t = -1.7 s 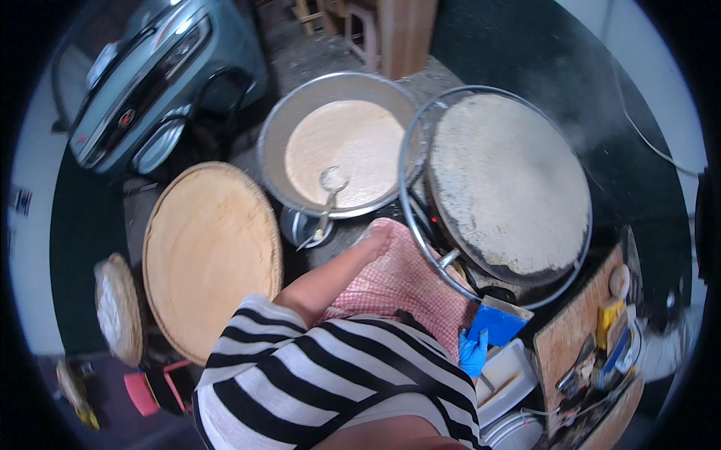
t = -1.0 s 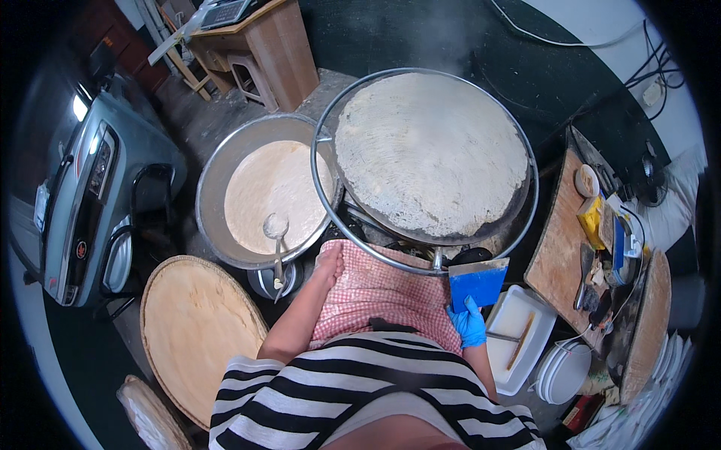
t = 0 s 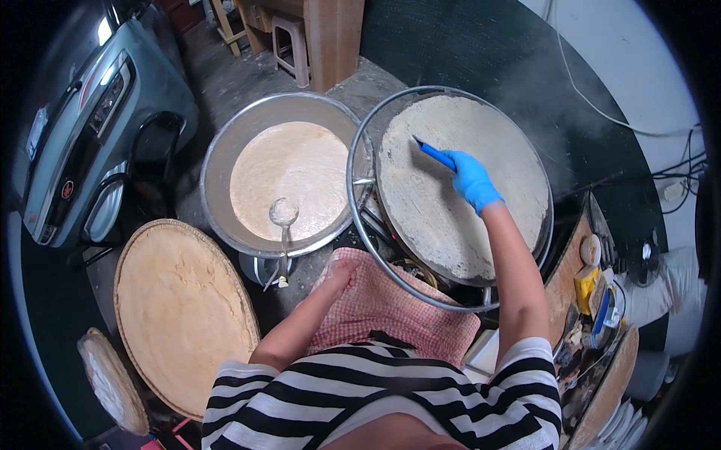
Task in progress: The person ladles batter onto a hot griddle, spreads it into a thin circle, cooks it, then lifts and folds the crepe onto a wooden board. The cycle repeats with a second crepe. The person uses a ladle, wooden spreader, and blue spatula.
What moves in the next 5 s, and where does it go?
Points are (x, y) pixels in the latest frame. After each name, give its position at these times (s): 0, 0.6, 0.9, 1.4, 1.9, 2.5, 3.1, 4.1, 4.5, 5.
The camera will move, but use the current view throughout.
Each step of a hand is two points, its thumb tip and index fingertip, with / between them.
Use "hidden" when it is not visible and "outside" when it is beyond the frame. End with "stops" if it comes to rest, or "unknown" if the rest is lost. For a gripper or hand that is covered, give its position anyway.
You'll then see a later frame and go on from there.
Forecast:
blue spatula: (435, 154) (409, 185) (423, 236) (467, 280) (478, 272) (436, 276) (462, 304) (449, 290) (432, 277) (399, 250)
left hand: (358, 261)/(354, 271) (356, 261)/(353, 273) (356, 261)/(354, 270) (356, 259)/(354, 265) (355, 259)/(355, 264) (346, 220)/(352, 222) (374, 240)/(378, 246) (397, 271)/(398, 278) (373, 251)/(379, 255) (385, 278)/(387, 281)
right hand: (458, 172)/(444, 156) (434, 191)/(420, 184) (439, 245)/(429, 235) (467, 303)/(469, 281) (474, 299)/(483, 277) (442, 303)/(447, 285) (464, 325)/(462, 311) (454, 311)/(451, 299) (438, 301)/(441, 287) (418, 273)/(415, 257)

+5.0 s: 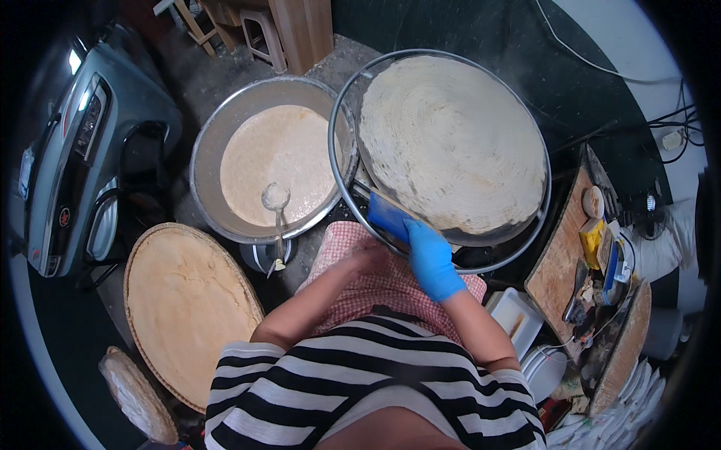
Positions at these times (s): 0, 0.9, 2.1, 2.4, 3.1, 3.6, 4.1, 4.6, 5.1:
blue spatula: (391, 217) (374, 191) (366, 177) (378, 167) (372, 159) (374, 146) (373, 133) (379, 125) (392, 113)
large thin crepe: (452, 144) (452, 144) (452, 144) (452, 144) (452, 144) (456, 134) (459, 130) (461, 133) (474, 133)
left hand: (383, 249)/(386, 251) (386, 228)/(388, 230) (396, 228)/(397, 227) (384, 207)/(389, 216) (400, 239)/(401, 245) (388, 231)/(392, 241) (371, 212)/(374, 219) (360, 206)/(365, 214) (357, 202)/(364, 208)
right hand: (412, 238)/(408, 222) (390, 212)/(390, 205) (386, 196)/(380, 181) (397, 186)/(393, 175) (395, 177)/(391, 169) (397, 162)/(393, 158) (396, 149)/(393, 147) (400, 139)/(400, 137) (411, 128)/(410, 128)

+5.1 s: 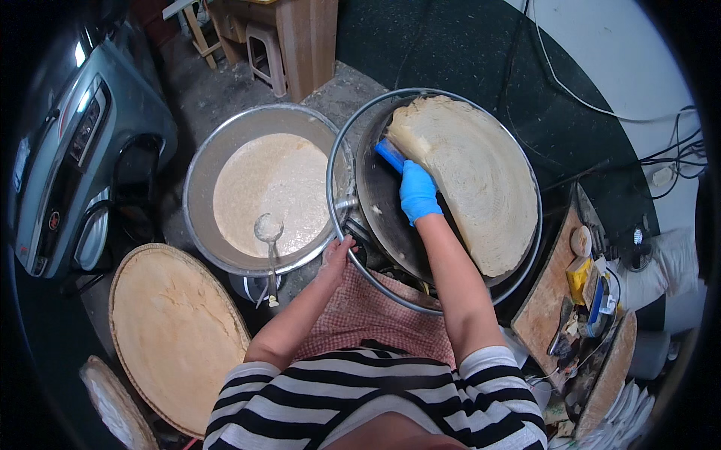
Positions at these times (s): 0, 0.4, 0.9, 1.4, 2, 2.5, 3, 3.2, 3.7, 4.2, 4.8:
blue spatula: (392, 155) (408, 149) (428, 152) (417, 169) (420, 238) (421, 300) (433, 298) (432, 287) (433, 265) (442, 245) (488, 274)
large thin crepe: (470, 178) (474, 176) (480, 175) (467, 167) (467, 179) (447, 213) (466, 228) (478, 227) (494, 212) (506, 196) (502, 170)
left hand: (351, 241)/(358, 247) (414, 319)/(414, 326) (351, 295)/(352, 301) (341, 284)/(341, 293) (343, 286)/(344, 291) (356, 287)/(350, 276) (375, 273)/(383, 245) (384, 278)/(392, 250) (388, 259)/(394, 224) (403, 213)/(417, 177) (450, 215)/(461, 204)
right hand: (410, 172)/(408, 171) (425, 162)/(424, 161) (441, 167)/(439, 168) (434, 166)/(439, 158) (469, 191)/(472, 181) (438, 307)/(439, 290) (449, 312)/(452, 289) (447, 301)/(451, 277) (450, 283)/(453, 260) (457, 265)/(459, 245) (493, 302)/(500, 283)

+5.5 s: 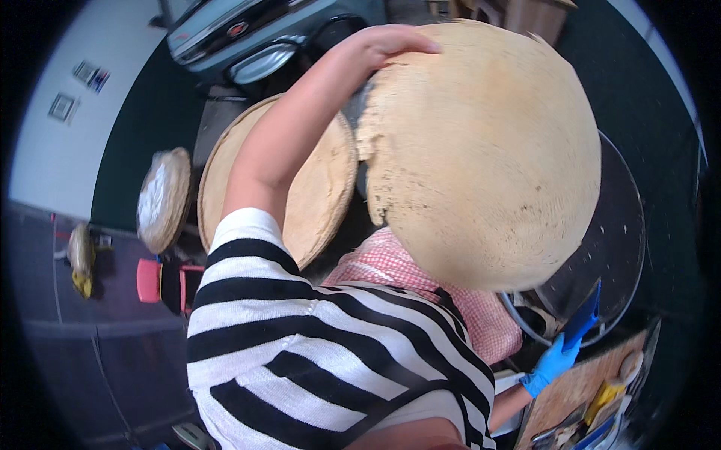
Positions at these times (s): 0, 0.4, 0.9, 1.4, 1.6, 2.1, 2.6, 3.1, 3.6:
blue spatula: (582, 316) (594, 256) (574, 231) (555, 231) (556, 254) (530, 242) (610, 202) (586, 380) (562, 402)
large thin crepe: (481, 154) (306, 139) (290, 175) (271, 166) (279, 163) (310, 154) stops
left hand: (441, 55)/(444, 55) (244, 156)/(251, 155) (249, 217)/(252, 221) (324, 165)/(312, 152) (350, 161)/(337, 146) (344, 165)/(333, 151) (403, 180)/(397, 161) (402, 175)/(400, 181) (402, 182)/(396, 187)
right hand: (564, 335)/(579, 330) (575, 288)/(591, 278) (559, 268)/(572, 251) (543, 265)/(555, 246) (544, 280)/(556, 265) (533, 270)/(542, 248) (611, 219)/(610, 219) (592, 381)/(589, 386) (492, 409)/(483, 410)

